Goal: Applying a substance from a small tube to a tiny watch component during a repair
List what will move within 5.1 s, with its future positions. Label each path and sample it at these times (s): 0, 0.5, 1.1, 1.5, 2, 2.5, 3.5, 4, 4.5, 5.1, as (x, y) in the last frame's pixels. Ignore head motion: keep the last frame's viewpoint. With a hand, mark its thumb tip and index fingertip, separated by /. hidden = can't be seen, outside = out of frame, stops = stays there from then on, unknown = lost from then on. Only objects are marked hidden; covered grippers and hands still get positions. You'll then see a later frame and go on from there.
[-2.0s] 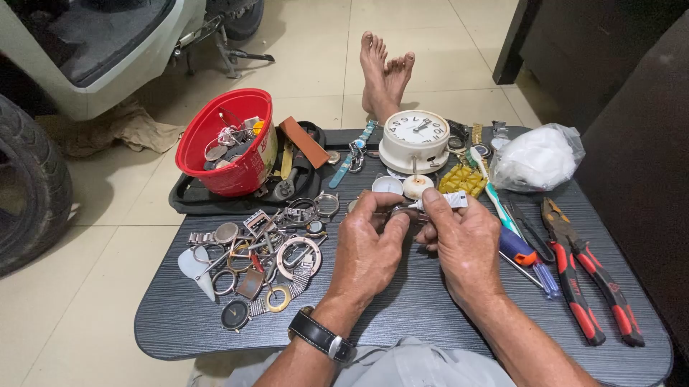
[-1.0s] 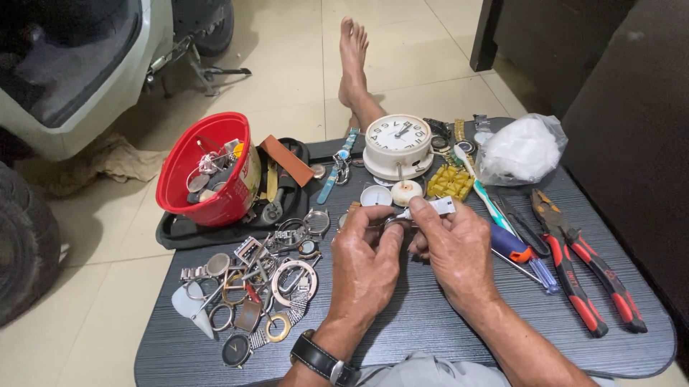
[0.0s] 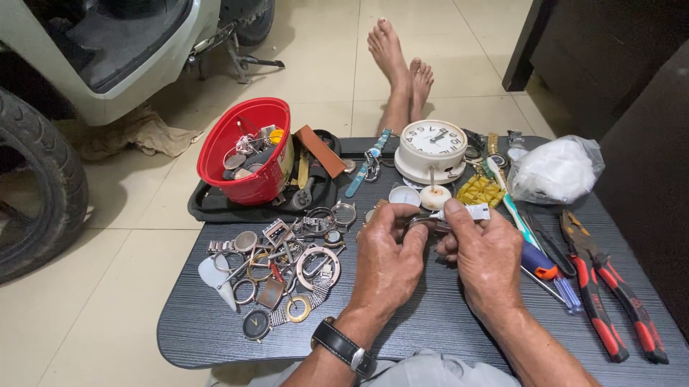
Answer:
right hand: (449, 200)/(454, 224) (443, 202)/(447, 225) (454, 198)/(457, 222) (466, 196)/(467, 224) (455, 199)/(460, 224) stops

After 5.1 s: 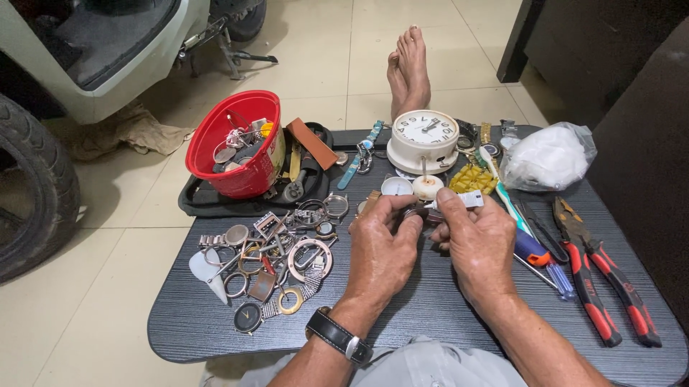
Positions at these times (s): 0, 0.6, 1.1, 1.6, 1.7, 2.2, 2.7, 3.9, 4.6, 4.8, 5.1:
left hand: (414, 219)/(414, 197) (415, 220)/(415, 197) (414, 220)/(414, 197) (410, 218)/(411, 197) (406, 213)/(407, 194) (415, 222)/(415, 194) (412, 219)/(414, 197) (404, 210)/(414, 196) (413, 219)/(412, 197) stops

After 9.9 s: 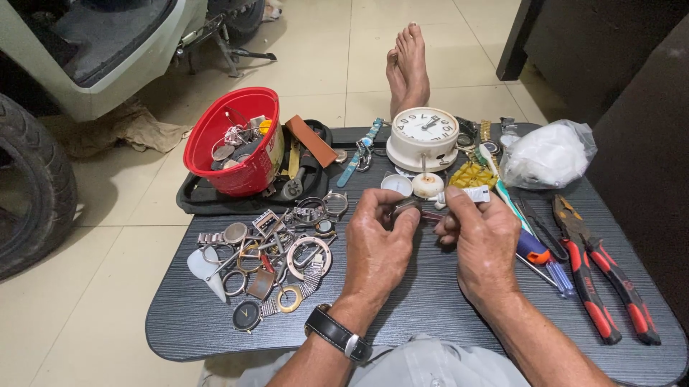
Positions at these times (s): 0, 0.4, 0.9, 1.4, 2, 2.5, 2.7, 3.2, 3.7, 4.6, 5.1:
small white glue tube: (469, 195) (456, 197) (450, 198) (454, 197) (461, 195) (459, 196) (459, 196) (460, 196) (454, 198) (456, 198) (444, 201)
left hand: (411, 215)/(402, 201) (414, 218)/(414, 197) (415, 218)/(415, 198) (415, 217)/(414, 198) (415, 212)/(411, 194) (414, 212)/(410, 195) (411, 212)/(410, 195) (415, 215)/(412, 198) (417, 217)/(415, 198) (417, 225)/(417, 203) (416, 226)/(419, 204)
right hand: (450, 187)/(454, 205) (438, 191)/(443, 209) (431, 195)/(435, 212) (436, 192)/(442, 210) (445, 189)/(450, 207) (442, 189)/(447, 209) (441, 189)/(447, 208) (443, 189)/(448, 208) (434, 194)/(440, 213) (438, 194)/(441, 213) (426, 200)/(432, 217)

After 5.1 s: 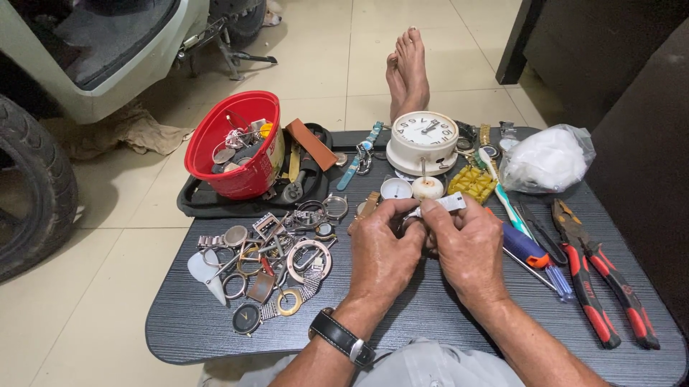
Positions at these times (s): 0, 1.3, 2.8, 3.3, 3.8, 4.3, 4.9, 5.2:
small white glue tube: (445, 204) (461, 200) (457, 201) (461, 200) (457, 199) (461, 199) (473, 201) (463, 202)
left hand: (417, 229)/(419, 207) (418, 223)/(414, 205) (412, 214)/(411, 195) (412, 215)/(412, 193) (413, 216)/(413, 195) (414, 217)/(412, 197) (419, 224)/(421, 201) (413, 220)/(415, 198)
right hand: (427, 204)/(433, 221) (445, 194)/(449, 211) (441, 196)/(447, 216) (444, 192)/(450, 212) (440, 194)/(446, 214) (446, 192)/(451, 212) (456, 193)/(462, 209) (443, 197)/(451, 215)

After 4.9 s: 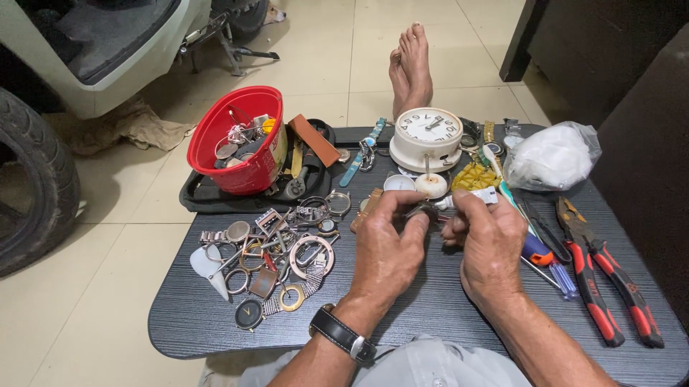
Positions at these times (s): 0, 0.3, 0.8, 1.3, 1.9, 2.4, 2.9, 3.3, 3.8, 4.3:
small white glue tube: (476, 198) (466, 199) (466, 195) (463, 195) (456, 196) (460, 195) stops
right hand: (459, 190)/(465, 206) (446, 193)/(454, 211) (448, 188)/(453, 208) (445, 189)/(451, 210) (439, 192)/(446, 212) (441, 192)/(448, 213) stops

